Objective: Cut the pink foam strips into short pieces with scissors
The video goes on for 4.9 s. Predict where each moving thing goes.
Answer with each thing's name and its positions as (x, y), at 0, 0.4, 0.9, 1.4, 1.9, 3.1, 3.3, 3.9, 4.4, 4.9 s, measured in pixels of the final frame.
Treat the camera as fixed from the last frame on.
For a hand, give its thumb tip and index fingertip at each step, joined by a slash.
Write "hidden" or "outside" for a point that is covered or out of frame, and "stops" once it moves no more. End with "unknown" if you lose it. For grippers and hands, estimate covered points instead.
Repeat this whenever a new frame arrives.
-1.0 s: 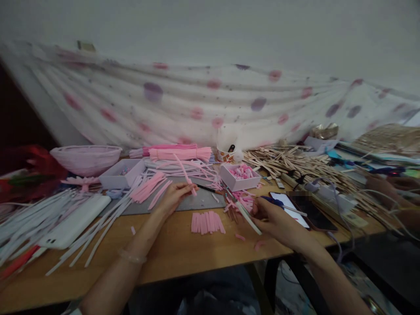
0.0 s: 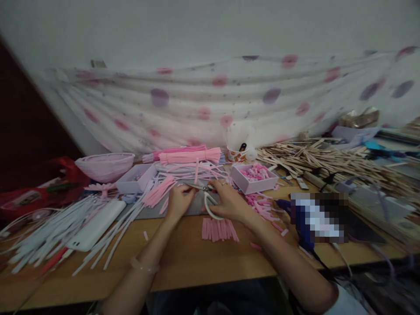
white-handled scissors: (207, 196) (207, 197) (207, 200) (212, 195) (244, 211) (259, 229) stops
long pink foam strip: (197, 171) (199, 174) (200, 177) (208, 171) hidden (206, 170) (196, 187) (200, 189) (198, 185) (197, 187)
short pink foam piece: hidden hidden hidden (194, 190) (194, 193) (189, 212) (192, 198) (201, 201) (201, 194) (202, 196)
left hand: (196, 189)/(199, 190) (196, 189)/(200, 191) (196, 190)/(199, 193) (198, 187)/(198, 192) (198, 192)/(198, 194) (198, 206)/(193, 209) (195, 189)/(194, 192) (203, 196)/(200, 193) (200, 189)/(198, 183) (203, 190)/(205, 188)
right hand: (204, 209)/(207, 186) (203, 208)/(206, 190) (205, 205)/(208, 197) (210, 195)/(210, 194) (245, 211)/(246, 208) (209, 175)/(209, 175) (198, 184)/(204, 186) (198, 195)/(205, 197) (199, 197)/(200, 204) (200, 197)/(202, 206)

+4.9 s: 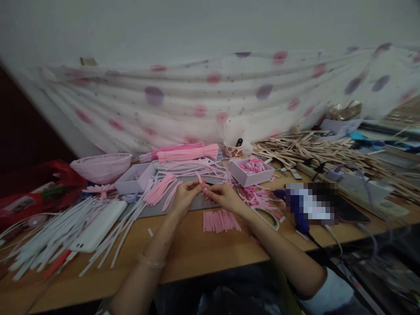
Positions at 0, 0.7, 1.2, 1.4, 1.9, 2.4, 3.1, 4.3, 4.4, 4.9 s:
left hand: (205, 184)/(206, 183) (187, 175)/(186, 175) (207, 186)/(207, 186) (205, 185)/(205, 184) (205, 185)/(206, 185) (205, 185)/(205, 187) (206, 186)/(206, 187) (203, 185)/(203, 185) (202, 184)/(202, 183) (199, 182)/(196, 182)
right hand: (203, 191)/(205, 200) (206, 191)/(205, 197) (206, 191)/(204, 199) (204, 197)/(204, 201) (207, 195)/(207, 199) (207, 198)/(208, 199) (207, 197)/(209, 201) (209, 199)/(208, 205) (209, 198)/(207, 204) (208, 195)/(207, 199)

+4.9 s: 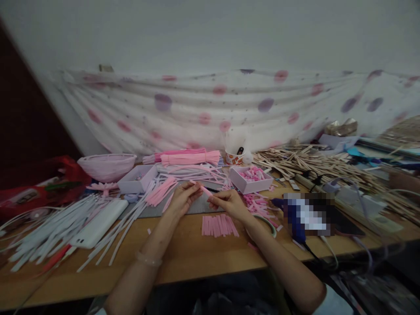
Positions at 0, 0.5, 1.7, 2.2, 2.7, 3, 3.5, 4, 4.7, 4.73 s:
white-handled scissors: (265, 224) (265, 224) (265, 224) (245, 220) (242, 193) (219, 174) (217, 193) (219, 195) stops
long pink foam strip: (203, 188) (201, 187) (202, 184) (201, 185) (198, 183) (196, 181) (201, 177) (209, 182) hidden hidden
short pink foam piece: (209, 194) (208, 194) (205, 191) (204, 191) (201, 189) (198, 188) (199, 187) (200, 192) (202, 199) (202, 199)
left hand: (201, 185)/(198, 186) (194, 180)/(194, 180) (204, 186)/(204, 186) (202, 187)/(203, 188) (200, 185)/(198, 186) (198, 183)/(195, 184) (203, 186)/(200, 185) (207, 191)/(207, 190) (208, 193)/(209, 194) (208, 193)/(208, 195)
right hand: (208, 198)/(207, 203) (208, 198)/(206, 202) (212, 196)/(209, 199) (255, 225)/(257, 227) (248, 195)/(245, 196) (220, 181)/(216, 173) (208, 198)/(210, 189) (208, 201)/(208, 191) stops

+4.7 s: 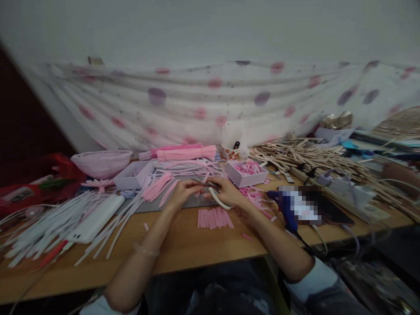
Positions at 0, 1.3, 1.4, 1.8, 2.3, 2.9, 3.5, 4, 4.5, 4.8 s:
white-handled scissors: (211, 191) (211, 190) (211, 190) (216, 189) (230, 200) (232, 208) stops
short pink foam piece: (198, 192) (196, 191) (196, 191) (197, 189) (192, 184) (207, 189) (207, 190) (193, 213) (196, 224) (196, 221)
left hand: (203, 187)/(204, 188) (202, 185)/(202, 187) (202, 185)/(202, 187) (202, 184)/(202, 187) (193, 179)/(193, 179) (210, 185)/(208, 185) (211, 188)/(210, 191) (202, 215)/(192, 218) (205, 218)/(195, 220) (200, 218)/(187, 219)
right hand: (204, 197)/(201, 186) (202, 194)/(209, 196) (202, 194)/(209, 195) (207, 189)/(211, 190) (238, 197)/(233, 195) (206, 202)/(206, 170) (206, 204)/(208, 171) (216, 187)/(213, 182) (222, 181)/(221, 182) (223, 178)/(226, 182)

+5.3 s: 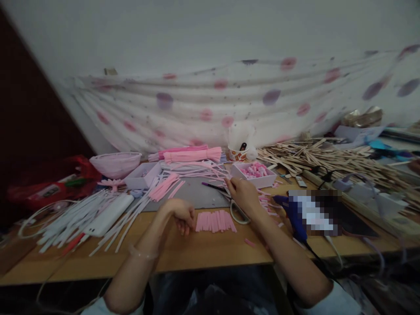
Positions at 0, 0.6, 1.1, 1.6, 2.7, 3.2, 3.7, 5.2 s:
white-handled scissors: (235, 209) (235, 209) (235, 209) (235, 209) (232, 192) (216, 168) (228, 171) (222, 177)
long pink foam strip: (176, 190) (181, 184) hidden hidden (177, 163) (188, 160) (189, 164) (214, 194)
left hand: (199, 234)/(194, 233) (177, 188)/(178, 191) (181, 177)/(184, 176) (198, 183)/(201, 183) (188, 178)/(187, 177) (191, 179)/(192, 178) (192, 175)/(191, 178) (199, 212)/(195, 212)
right hand: (226, 179)/(230, 188) (232, 183)/(226, 175) (220, 179)/(219, 177) (225, 176)/(227, 174) (237, 192)/(239, 194) (219, 168)/(217, 173) (221, 174)/(220, 171) (211, 184)/(217, 183)

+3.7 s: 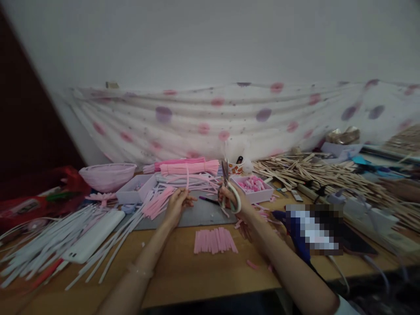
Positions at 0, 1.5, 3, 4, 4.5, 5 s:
white-handled scissors: (228, 186) (222, 193) (217, 198) (220, 197) (220, 195) (224, 192)
short pink foam piece: (196, 242) (192, 234) (206, 221) (208, 213) (208, 211) (210, 209)
long pink foam strip: (188, 179) (215, 212) (211, 205) (213, 204) stops
left hand: (190, 190)/(189, 193) (197, 231)/(193, 231) (210, 215)/(210, 214) (211, 219)/(211, 217) (212, 216)/(209, 213) (212, 219)/(209, 203)
right hand: (221, 189)/(219, 186) (210, 200)/(216, 198) (205, 206)/(212, 199) (208, 206)/(217, 197) (208, 206)/(216, 198) (211, 202)/(220, 195)

